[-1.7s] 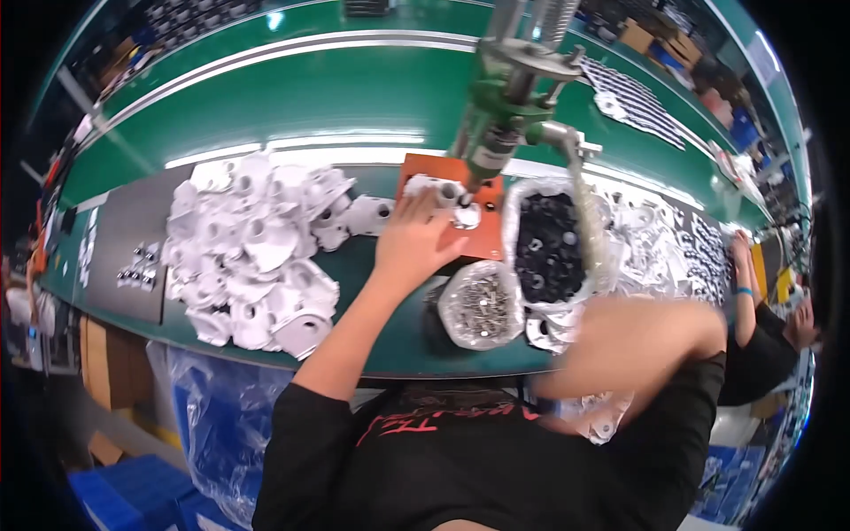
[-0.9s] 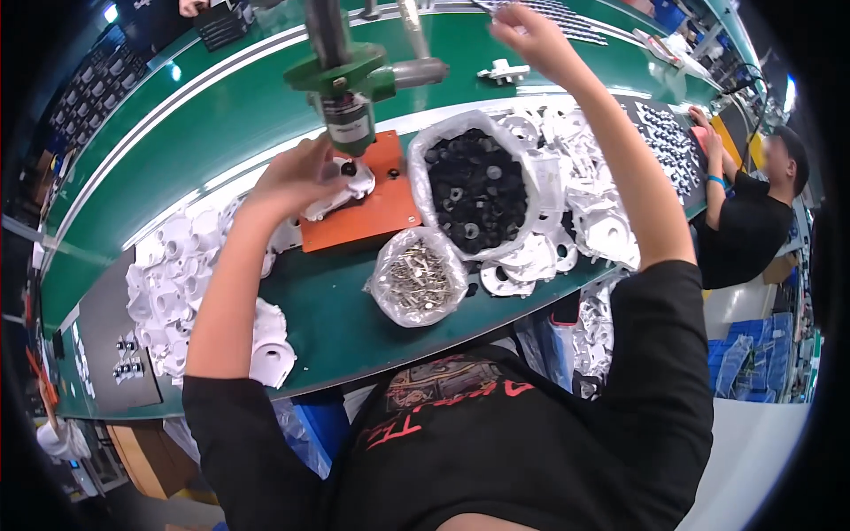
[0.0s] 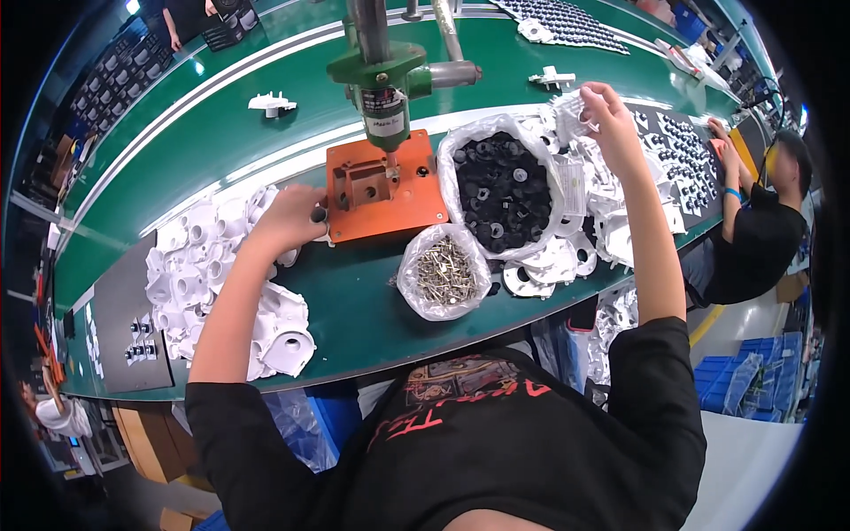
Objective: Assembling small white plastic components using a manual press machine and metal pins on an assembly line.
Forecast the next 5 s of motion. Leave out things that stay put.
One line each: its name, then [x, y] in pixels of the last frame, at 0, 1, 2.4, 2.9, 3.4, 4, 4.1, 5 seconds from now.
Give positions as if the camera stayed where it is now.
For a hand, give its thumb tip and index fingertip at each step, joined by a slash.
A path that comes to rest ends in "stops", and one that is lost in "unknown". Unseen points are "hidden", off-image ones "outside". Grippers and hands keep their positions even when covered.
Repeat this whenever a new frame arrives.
white plastic housing: [316, 219] [386, 239] [375, 172] [376, 178] stops
white plastic cover plate: [574, 117] [403, 250] hidden hidden hidden hidden hidden hidden
black rubber disc: hidden hidden [503, 164] [398, 167] [398, 174] [389, 175] stops
metal pin: hidden hidden hidden hidden hidden hidden [429, 274] [406, 163]
left hand: [321, 223]/[321, 204] [370, 225]/[388, 212] [380, 192]/[377, 187] [388, 201]/[378, 195] [388, 198]/[380, 189] [387, 200]/[379, 188] unknown
right hand: [582, 90]/[578, 87] [384, 283]/[363, 194] [511, 175]/[498, 159] [404, 173]/[401, 163] [410, 188]/[404, 172] [440, 279]/[438, 269] [439, 279]/[437, 270] [406, 163]/[405, 162]

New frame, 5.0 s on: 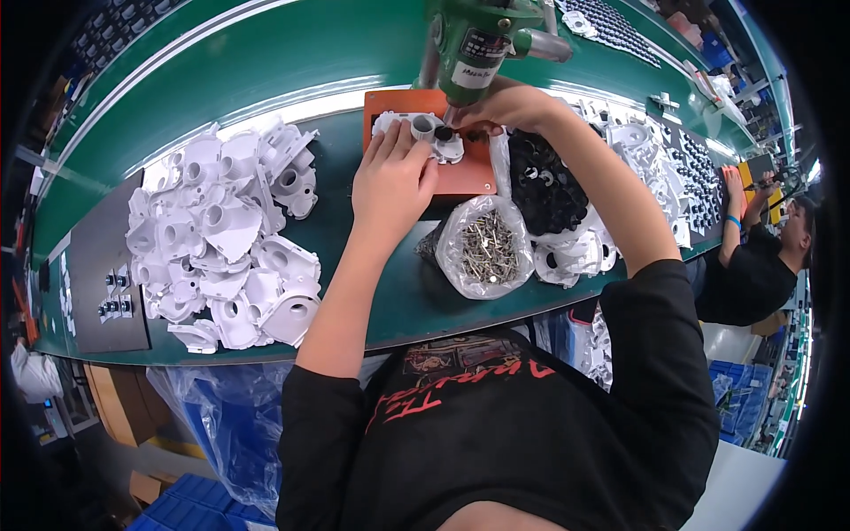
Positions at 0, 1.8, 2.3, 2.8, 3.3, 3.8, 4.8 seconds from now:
metal press lever: [549, 16] [541, 2] [587, 154] [528, 3] [557, 22] stops
white plastic housing: [421, 134] [416, 120] [419, 127] [439, 137] [451, 94] [615, 64] [615, 64]
white plastic housing: [292, 319] [292, 319] [292, 319] [292, 319] [292, 319] [292, 319] [320, 268]
left hand: [428, 159]/[420, 145] [429, 152]/[423, 140] [426, 164]/[421, 147] [415, 145]/[400, 121] [390, 99]/[362, 75] [320, 147]/[297, 129] [295, 263]/[297, 221]
right hand: [453, 123]/[450, 123] outside [562, 360]/[599, 319] outside [619, 129]/[622, 123] [623, 154]/[630, 153] [663, 126]/[650, 115]

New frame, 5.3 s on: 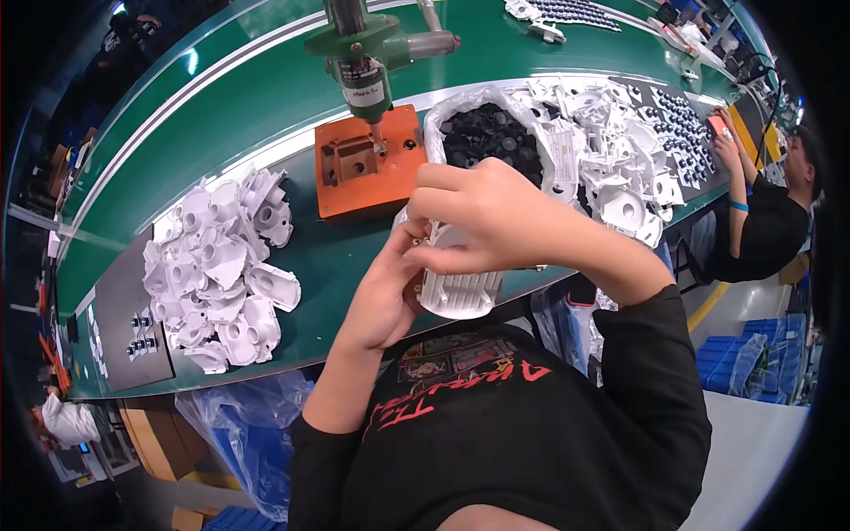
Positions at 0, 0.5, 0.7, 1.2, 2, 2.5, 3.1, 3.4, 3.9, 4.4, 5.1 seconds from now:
white plastic housing: [445, 276] [467, 266] [479, 270] [470, 269] [469, 273] [419, 238] [456, 250] [420, 211] [365, 146] stops
white plastic cover plate: [462, 281] [479, 257] [491, 265] [479, 262] [477, 270] [421, 236] [456, 250] [423, 215] hidden hidden hidden
black rubber disc: hidden hidden hidden hidden hidden hidden hidden hidden hidden [497, 152] [389, 141]
left hand: [421, 241]/[436, 213] [443, 243]/[451, 229] [442, 241]/[453, 229] [437, 245]/[453, 236] [444, 246]/[448, 232] [394, 232]/[393, 219] [447, 256]/[437, 238] [409, 231]/[400, 211] [354, 166]/[361, 147] [362, 170]/[366, 154] [401, 193]/[372, 162]
right hand: [419, 242]/[435, 225] [417, 207]/[460, 205] [422, 221]/[462, 210] [423, 210]/[460, 206] [422, 207]/[453, 203] [452, 202]/[443, 163] [462, 218]/[450, 192] [461, 226]/[463, 179] [499, 157]/[499, 144] [501, 155]/[504, 144] [393, 137]/[393, 133]

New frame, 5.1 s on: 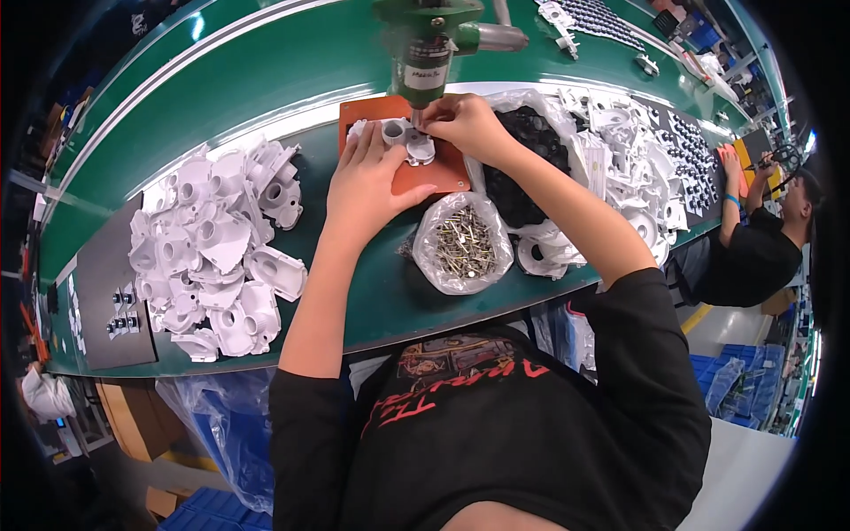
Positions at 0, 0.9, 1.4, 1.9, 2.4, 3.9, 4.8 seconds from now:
metal press lever: [502, 12] [502, 12] [502, 12] [502, 12] [502, 12] outside [506, 9]
white plastic housing: [394, 138] [397, 138] [396, 138] [400, 139] [399, 138] [406, 134] [315, 76]
metal pin: hidden [447, 231] [457, 216] [424, 129] [422, 131] hidden hidden
left hand: [427, 186]/[400, 149] [434, 189]/[402, 146] [435, 188]/[400, 144] [433, 187]/[405, 139] [434, 189]/[403, 143] [432, 192]/[397, 129] [336, 81]/[313, 63]
right hand: [426, 126]/[424, 121] [467, 235]/[458, 225] [470, 217]/[469, 210] [430, 125]/[428, 124] [425, 134]/[424, 126] unknown

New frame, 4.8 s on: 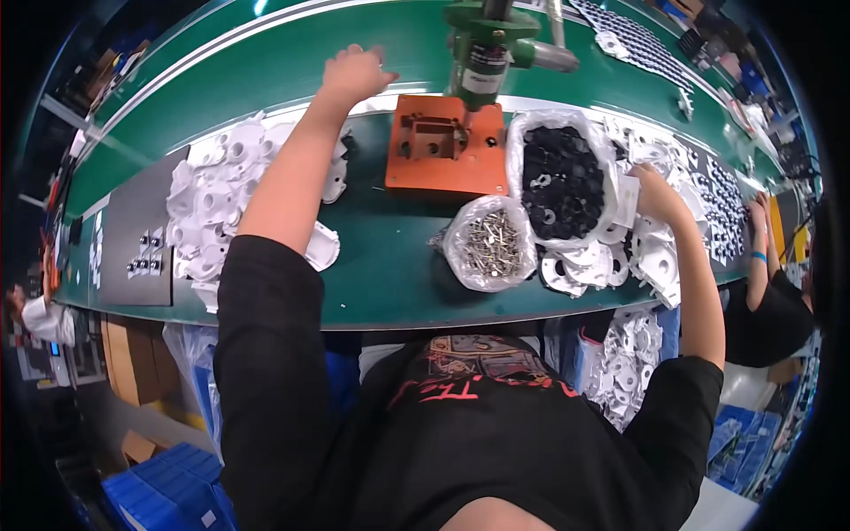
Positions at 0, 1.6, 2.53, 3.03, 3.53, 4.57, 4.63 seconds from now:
white plastic housing: [372, 66] [441, 48] stops
white plastic housing: [320, 246] [471, 245] [441, 129] [432, 132] [436, 140] [444, 139] [445, 140]
white plastic cover plate: [628, 199] [517, 232] hidden hidden hidden hidden hidden
black rubber disc: hidden hidden [537, 213] [539, 190] [459, 139] stops
left hand: [392, 74]/[372, 54] [486, 287]/[470, 221] [436, 150]/[435, 145] [427, 154]/[432, 147] [453, 170]/[435, 153] [449, 162]/[434, 152] [449, 163]/[434, 151]
right hand: [629, 192]/[628, 174] [526, 258]/[494, 207] [532, 218]/[543, 207] [539, 197]/[547, 191] [462, 134]/[468, 131] [483, 239]/[481, 229] [485, 236]/[483, 228]

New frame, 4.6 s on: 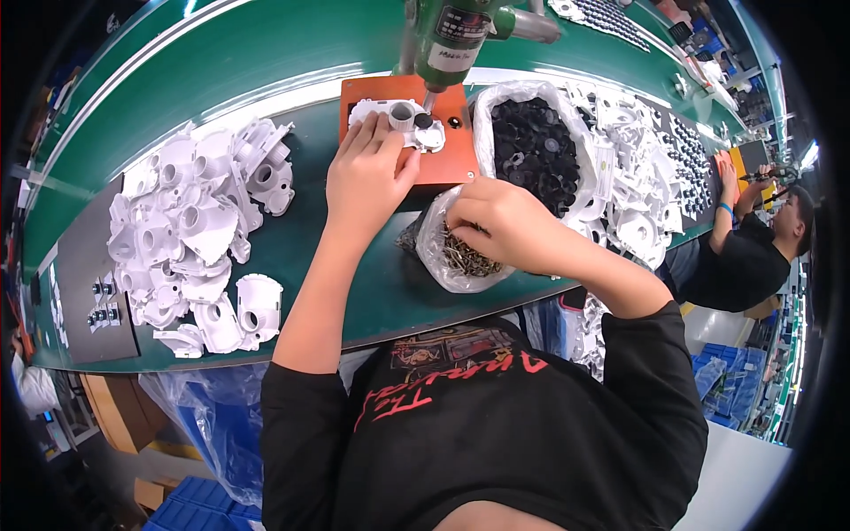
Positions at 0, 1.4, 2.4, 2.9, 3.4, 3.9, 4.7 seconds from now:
metal press lever: [538, 7] [538, 7] [538, 7] outside [568, 115] outside outside
white plastic housing: [400, 122] [401, 122] [402, 121] [403, 122] [388, 127] [407, 118] [323, 79]
metal pin: [450, 230] [427, 114] hidden hidden hidden hidden hidden
left hand: [411, 150]/[393, 139] [412, 153]/[396, 133] [411, 152]/[396, 133] [413, 153]/[398, 137] [403, 155]/[387, 144] [400, 126]/[380, 99] [308, 48]/[303, 44]
right hand: [462, 230]/[459, 221] [433, 111]/[433, 102] [458, 146]/[440, 121] unknown

